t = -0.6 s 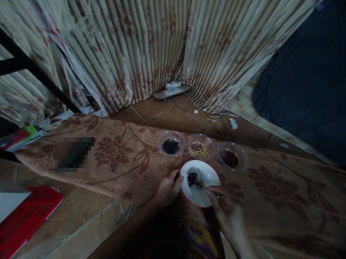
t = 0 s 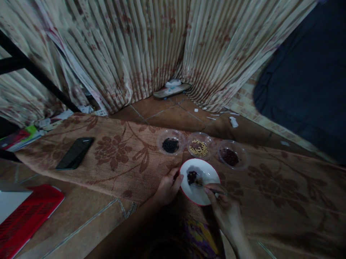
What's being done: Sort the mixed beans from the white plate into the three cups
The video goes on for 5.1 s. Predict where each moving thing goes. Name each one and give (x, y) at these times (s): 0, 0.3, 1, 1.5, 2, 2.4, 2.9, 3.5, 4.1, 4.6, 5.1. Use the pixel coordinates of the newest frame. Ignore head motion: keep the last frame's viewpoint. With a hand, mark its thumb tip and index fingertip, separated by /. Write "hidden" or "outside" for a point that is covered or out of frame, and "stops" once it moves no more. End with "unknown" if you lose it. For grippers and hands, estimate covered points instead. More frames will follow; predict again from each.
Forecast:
metal chopsticks: (214, 191) (214, 191) (214, 191) (214, 191) (214, 191) (214, 192) (225, 186) (216, 191) (213, 191) (233, 184) (265, 176)
right hand: (207, 190)/(204, 189) (207, 190)/(205, 188) (207, 190)/(205, 187) (207, 190)/(204, 188) (207, 190)/(204, 188) (208, 191)/(205, 188) (225, 189)/(223, 187) (209, 191)/(206, 190) (208, 192)/(205, 190) (232, 186)/(230, 185) (256, 174)/(254, 173)

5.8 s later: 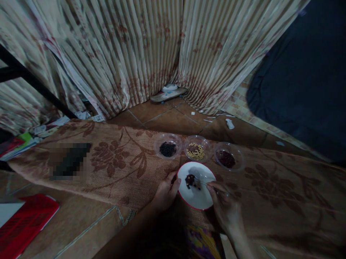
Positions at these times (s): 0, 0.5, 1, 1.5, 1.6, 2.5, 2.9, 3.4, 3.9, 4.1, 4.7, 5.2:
metal chopsticks: (216, 189) (212, 187) (217, 186) (261, 171) (254, 175) (212, 186) (211, 187) (220, 183) (212, 185) (212, 186) (264, 173) (212, 185)
right hand: (210, 188)/(207, 187) (207, 188)/(205, 186) (213, 188)/(211, 186) (257, 170)/(255, 169) (249, 176)/(246, 175) (207, 187)/(205, 184) (206, 187)/(205, 185) (217, 186)/(215, 183) (208, 186)/(206, 185) (208, 187)/(206, 185) (259, 170)/(257, 169) (208, 187)/(205, 184)

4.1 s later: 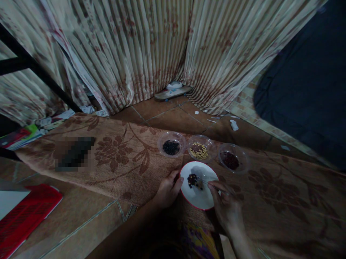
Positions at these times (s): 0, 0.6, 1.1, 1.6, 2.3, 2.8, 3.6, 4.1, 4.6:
metal chopsticks: (215, 186) (271, 177) (216, 186) (213, 185) (212, 188) (252, 181) (217, 189) stops
right hand: (211, 187)/(208, 185) (266, 173)/(263, 173) (211, 187)/(208, 185) (208, 186)/(206, 184) (207, 187)/(205, 184) (245, 178)/(241, 177) (211, 189)/(209, 187) (211, 187)/(208, 185) unknown

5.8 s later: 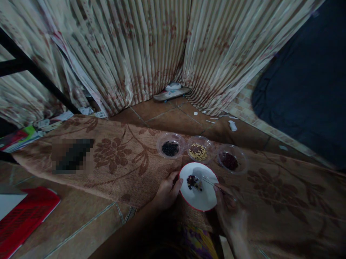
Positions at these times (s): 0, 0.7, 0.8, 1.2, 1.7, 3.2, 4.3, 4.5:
metal chopsticks: (218, 187) (214, 190) (214, 191) (215, 191) (217, 189) (261, 181) (215, 188) (216, 189)
right hand: (215, 190)/(214, 187) (209, 190)/(208, 189) (209, 191)/(208, 189) (210, 190)/(208, 189) (214, 190)/(212, 189) (256, 180)/(254, 179) (210, 187)/(209, 187) (211, 188)/(209, 187)

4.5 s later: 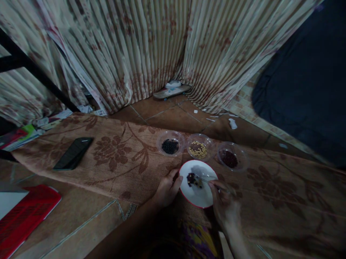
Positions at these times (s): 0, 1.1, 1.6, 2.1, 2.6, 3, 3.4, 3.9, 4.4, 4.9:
metal chopsticks: (216, 186) (216, 187) (217, 184) (213, 186) (215, 172) (206, 153) (223, 192) (220, 195) (222, 194) (220, 191)
right hand: (211, 185)/(209, 184) (211, 187)/(209, 186) (213, 185)/(212, 185) (209, 186)/(207, 185) (215, 173)/(212, 172) (201, 151)/(198, 150) (220, 192)/(218, 190) (219, 197)/(216, 195) (221, 195)/(218, 193) (218, 194)/(216, 192)

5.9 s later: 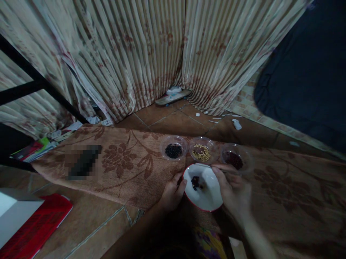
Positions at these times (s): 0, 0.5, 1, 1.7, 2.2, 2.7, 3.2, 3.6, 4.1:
metal chopsticks: (218, 169) (226, 179) (221, 193) (220, 193) (217, 174) (211, 161) (217, 193) stops
right hand: (214, 171)/(212, 169) (223, 180)/(222, 178) (219, 195)/(216, 193) (217, 195)/(215, 193) (214, 174)/(211, 173) (207, 163)/(205, 163) (213, 194)/(211, 192) stops

